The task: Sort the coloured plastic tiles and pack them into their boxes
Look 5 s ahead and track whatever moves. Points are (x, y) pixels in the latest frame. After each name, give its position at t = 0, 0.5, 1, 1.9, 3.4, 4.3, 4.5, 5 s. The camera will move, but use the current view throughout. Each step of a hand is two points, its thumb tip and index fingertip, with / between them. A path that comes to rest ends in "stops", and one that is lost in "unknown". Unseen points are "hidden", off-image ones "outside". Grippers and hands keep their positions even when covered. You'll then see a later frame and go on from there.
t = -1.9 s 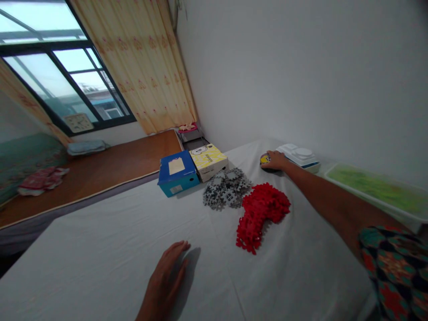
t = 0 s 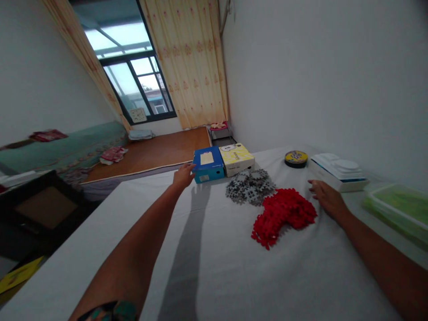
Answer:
teal shoebox base: (209, 173) (204, 189) (183, 219) stops
blue shoebox lid: (207, 159) (202, 170) (174, 164) (138, 224) stops
bunch of red plastic tiles: (283, 213) (283, 213) (283, 213) (283, 213) (281, 213) (189, 194) (191, 202) (190, 208)
left hand: (194, 173)/(196, 166) (187, 185)/(191, 184) (137, 175)/(141, 168) (140, 258)/(150, 238) (277, 224)/(268, 201) (184, 194)/(181, 185) (184, 193)/(185, 186) (205, 216)/(211, 206)
right hand: (313, 184)/(308, 182) (313, 187)/(308, 184) (317, 192)/(312, 188) (302, 190)/(298, 181) (282, 203)/(291, 188) (187, 185)/(198, 172) (185, 196)/(190, 180) (261, 209)/(258, 192)

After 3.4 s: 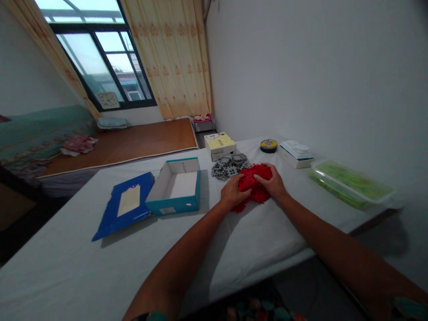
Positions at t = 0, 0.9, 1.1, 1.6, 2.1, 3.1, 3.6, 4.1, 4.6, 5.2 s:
bunch of red plastic tiles: (254, 183) (178, 172) (180, 180) (179, 185) stops
small bunch of red plastic tiles: hidden (245, 193) (245, 193) (245, 193) (238, 202) (230, 202) (222, 208) (222, 208) (226, 205) (226, 207)
left hand: (251, 191)/(245, 176) (174, 173)/(171, 166) (174, 172)/(174, 168) (195, 186)/(199, 179) (240, 216)/(237, 192) (220, 216)/(229, 212) (215, 221)/(221, 216) (213, 225)/(219, 220) (218, 223)/(225, 208) (215, 220)/(221, 210)
right hand: (255, 175)/(262, 165) (177, 164)/(186, 154) (174, 175)/(178, 162) (239, 181)/(238, 171) (246, 210)/(238, 188) (241, 204)/(237, 192) (183, 178)/(186, 165) (203, 173)/(202, 175) (250, 218)/(239, 197) (236, 217)/(225, 192)

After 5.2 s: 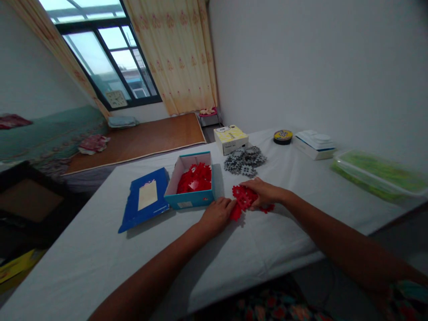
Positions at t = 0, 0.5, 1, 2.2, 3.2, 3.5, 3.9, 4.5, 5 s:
blue shoebox lid: (146, 196) (146, 196) (146, 196) (146, 196) (146, 196) (146, 196) (145, 197) (183, 162) (194, 171)
small bunch of red plastic tiles: (242, 200) (249, 199) (239, 201) (233, 220) (214, 221) (207, 222) (203, 228) (203, 228) (183, 288)
left hand: (232, 213)/(238, 203) (247, 207)/(252, 196) (232, 214)/(241, 204) (234, 247)/(232, 207) (210, 221)/(222, 209) (198, 226)/(209, 208) (136, 227)/(145, 209) (186, 225)/(188, 208) (197, 274)/(200, 269)
right hand: (253, 210)/(240, 185) (261, 208)/(251, 191) (247, 197)/(241, 186) (237, 209)/(236, 190) (191, 178)/(184, 166) (158, 202)/(150, 198) unknown

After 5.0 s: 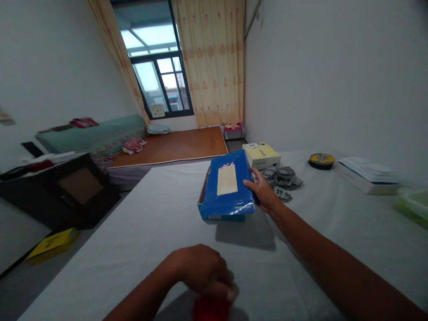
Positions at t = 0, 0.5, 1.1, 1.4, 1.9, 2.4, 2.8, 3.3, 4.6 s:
teal shoebox base: (223, 208) (222, 209) (230, 218) (230, 217) (261, 214) (367, 237) (364, 234) stops
blue shoebox lid: (227, 182) (222, 185) (226, 192) (228, 191) (262, 193) (408, 226) (396, 215) stops
white cardboard box base: (263, 161) (263, 161) (263, 161) (263, 161) (263, 161) (263, 161) (263, 161) (261, 160) (226, 201)
yellow cardboard box lid: (261, 151) (261, 151) (261, 151) (261, 151) (261, 151) (261, 151) (261, 151) (259, 150) (223, 181)
left hand: (233, 297)/(232, 292) (200, 178)/(209, 179) (218, 320)/outside (198, 190)/(202, 191) (243, 198)/(239, 189) (295, 207)/(293, 205) (266, 195)/(264, 196) (228, 186)/(229, 186) (204, 188)/(207, 185)

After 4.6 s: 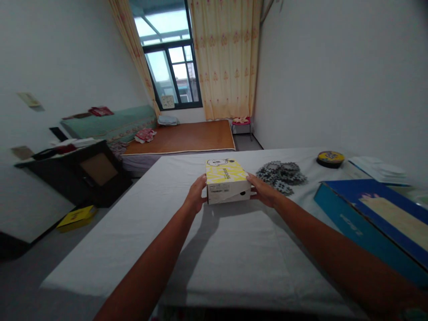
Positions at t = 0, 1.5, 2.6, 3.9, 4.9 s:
white cardboard box base: (228, 190) (201, 191) (214, 188) (215, 194) (229, 195)
yellow cardboard box lid: (226, 171) (234, 152) (231, 158) stops
bunch of grey plastic tiles: (281, 176) (281, 176) (281, 176) (219, 173) (231, 194)
left hand: (208, 176)/(211, 174) (206, 212)/(207, 212) (278, 219)/(281, 203) (190, 177)/(191, 179) (203, 179)/(205, 178)
right hand: (247, 177)/(241, 173) (246, 160)/(243, 164) (269, 171)/(277, 161) (218, 182)/(214, 170) (267, 186)/(268, 173)

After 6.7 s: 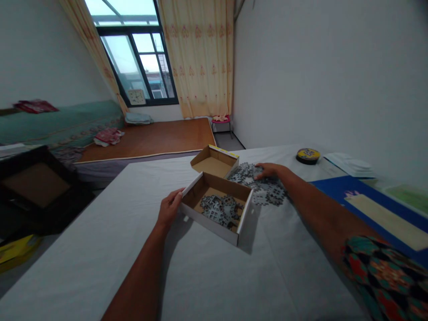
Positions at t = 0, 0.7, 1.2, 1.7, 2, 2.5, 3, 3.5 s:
right hand: (256, 181)/(254, 168) (250, 171)/(249, 159) (219, 187)/(216, 173) (260, 201)/(261, 180) (258, 200)/(257, 187) (262, 196)/(261, 187) (245, 188)/(244, 176) (239, 181)/(234, 170)

